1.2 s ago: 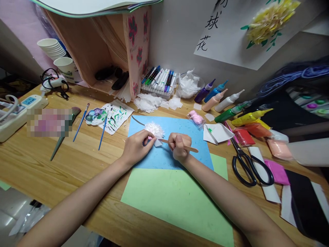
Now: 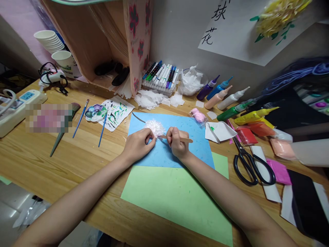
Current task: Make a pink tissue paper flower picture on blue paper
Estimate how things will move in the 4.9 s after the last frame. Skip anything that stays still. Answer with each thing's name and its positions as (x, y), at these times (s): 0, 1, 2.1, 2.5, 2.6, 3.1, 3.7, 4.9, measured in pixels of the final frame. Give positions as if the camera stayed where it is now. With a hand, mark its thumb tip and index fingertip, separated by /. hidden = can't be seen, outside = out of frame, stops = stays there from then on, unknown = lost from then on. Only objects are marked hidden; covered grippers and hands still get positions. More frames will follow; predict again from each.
wooden craft stick: (176, 139) (179, 136) (188, 124) (188, 121) (186, 119) (187, 140) (177, 146) (178, 154)
small white tissue piece: hidden hidden hidden hidden (145, 98) (159, 152) (158, 139) (158, 140)
left hand: (155, 138)/(152, 140) (152, 134)/(148, 142) (147, 103)/(143, 98) (146, 99)/(145, 99) (145, 97)/(143, 98) (160, 149)/(160, 150) (156, 141)/(156, 143) (156, 139)/(157, 139)
right hand: (174, 128)/(170, 144) (177, 125)/(172, 142) (192, 110)/(188, 127) (187, 111)/(181, 118) (183, 113)/(179, 114) (184, 128)/(170, 141) (172, 142)/(163, 146) (172, 151)/(166, 156)

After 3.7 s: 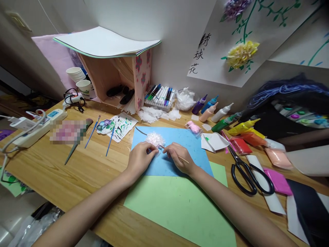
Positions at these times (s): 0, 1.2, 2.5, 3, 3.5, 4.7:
wooden craft stick: (175, 154) (176, 161) (176, 165) (174, 163) (172, 159) (176, 146)
left hand: (157, 150)/(157, 152) (157, 148)/(158, 148) (159, 149)/(159, 149) (159, 148)/(159, 148) (140, 139)/(143, 137) (136, 142)/(140, 137)
right hand: (170, 150)/(163, 154) (170, 158)/(166, 164) (169, 161)/(169, 167) (169, 161)/(167, 166) (166, 155)/(165, 160) (171, 137)/(170, 152)

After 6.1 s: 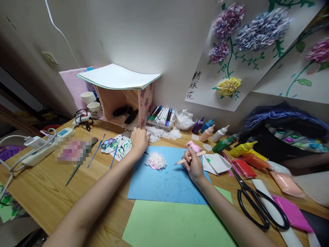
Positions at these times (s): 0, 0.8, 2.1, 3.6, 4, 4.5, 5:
wooden craft stick: (191, 157) (190, 161) (175, 183) (174, 164) (177, 166) (173, 160) (187, 161)
small white tissue piece: hidden (160, 160) (161, 170) (162, 168) (163, 168) hidden hidden
left hand: (149, 134)/(145, 132) (157, 157)/(156, 160) (160, 168)/(159, 169) (150, 160)/(149, 170) (150, 160)/(149, 169) (150, 160)/(149, 169) (147, 158)/(145, 169)
right hand: (189, 147)/(188, 162) (191, 150)/(187, 166) (166, 178)/(168, 185) (167, 156)/(168, 169) (170, 156)/(170, 169) (166, 153)/(168, 166) (184, 150)/(183, 164)

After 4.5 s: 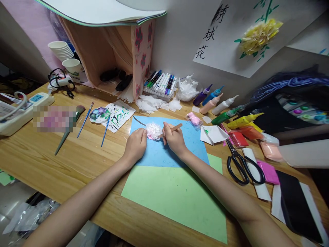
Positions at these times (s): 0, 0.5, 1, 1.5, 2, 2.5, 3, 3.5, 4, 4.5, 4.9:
wooden craft stick: (171, 130) (186, 131) (187, 131) (186, 120) (181, 141) (172, 150) (174, 149) (170, 151) (172, 148) (172, 134) (183, 132)
blue paper sheet with tissue flower: (168, 142) (168, 142) (165, 151) (167, 145) (170, 142) stops
small white tissue piece: hidden hidden hidden (145, 102) (157, 141) (158, 155) (156, 143) (156, 141) (158, 140) hidden hidden
left hand: (146, 131)/(145, 140) (142, 129)/(141, 139) (145, 109)/(142, 103) (143, 103)/(146, 102) (154, 141)/(154, 143) (155, 153)/(157, 155) (154, 142)/(156, 142) (154, 139)/(154, 140) (146, 133)/(147, 139) (145, 134)/(146, 139) (144, 113)/(144, 112)
right hand: (164, 123)/(165, 136) (185, 121)/(181, 134) (180, 124)/(177, 128) (179, 119)/(178, 119) (181, 140)/(175, 138) (170, 150)/(165, 152) (171, 149)/(166, 150) (168, 151)/(163, 152) (168, 144)/(164, 148) (170, 128)/(170, 138) (186, 125)/(185, 134)

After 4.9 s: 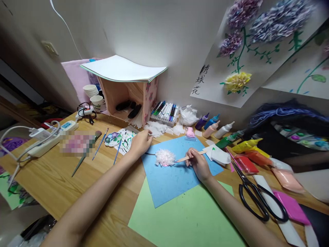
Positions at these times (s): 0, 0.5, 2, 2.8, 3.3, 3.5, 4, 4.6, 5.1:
wooden craft stick: (189, 156) (191, 157) (180, 171) (176, 175) (171, 157) (169, 151) (189, 160) (184, 154) (184, 158)
small white tissue piece: hidden (154, 131) (163, 165) (162, 164) (162, 161) hidden hidden hidden hidden
small white tissue piece: hidden hidden hidden hidden hidden hidden hidden (148, 130) (162, 168)
left hand: (152, 138)/(153, 137) (152, 131)/(151, 132) (159, 168)/(161, 168) (160, 159)/(159, 158) (153, 152)/(154, 155) (153, 152)/(154, 155) (150, 144)/(151, 146) (149, 130)/(147, 133) (162, 166)/(162, 164)
right hand: (191, 150)/(191, 159) (191, 150)/(189, 157) (177, 173)/(172, 172) (173, 177)/(170, 176) (167, 154)/(168, 162) (165, 148)/(166, 157) (187, 152)/(186, 162) (183, 146)/(182, 155) (179, 153)/(177, 161)

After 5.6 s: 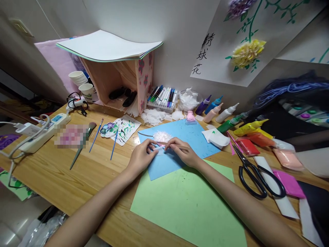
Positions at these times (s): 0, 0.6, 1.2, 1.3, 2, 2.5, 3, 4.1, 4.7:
wooden craft stick: (171, 146) (170, 153) (169, 149) (168, 144) (168, 142) (169, 135) (168, 140) stops
left hand: (157, 150)/(157, 144) (156, 146)/(155, 140) (155, 145)/(155, 140) (156, 144)/(154, 140) (156, 144)/(154, 139) (156, 144)/(154, 140) (155, 144)/(154, 140) (150, 141)/(153, 139) (150, 141)/(153, 140)
right hand: (171, 145)/(166, 150) (169, 154)/(167, 156) (167, 147)/(166, 152) (165, 141)/(165, 147) (167, 137)/(166, 146) (167, 130)/(166, 139) (165, 135)/(165, 144) stops

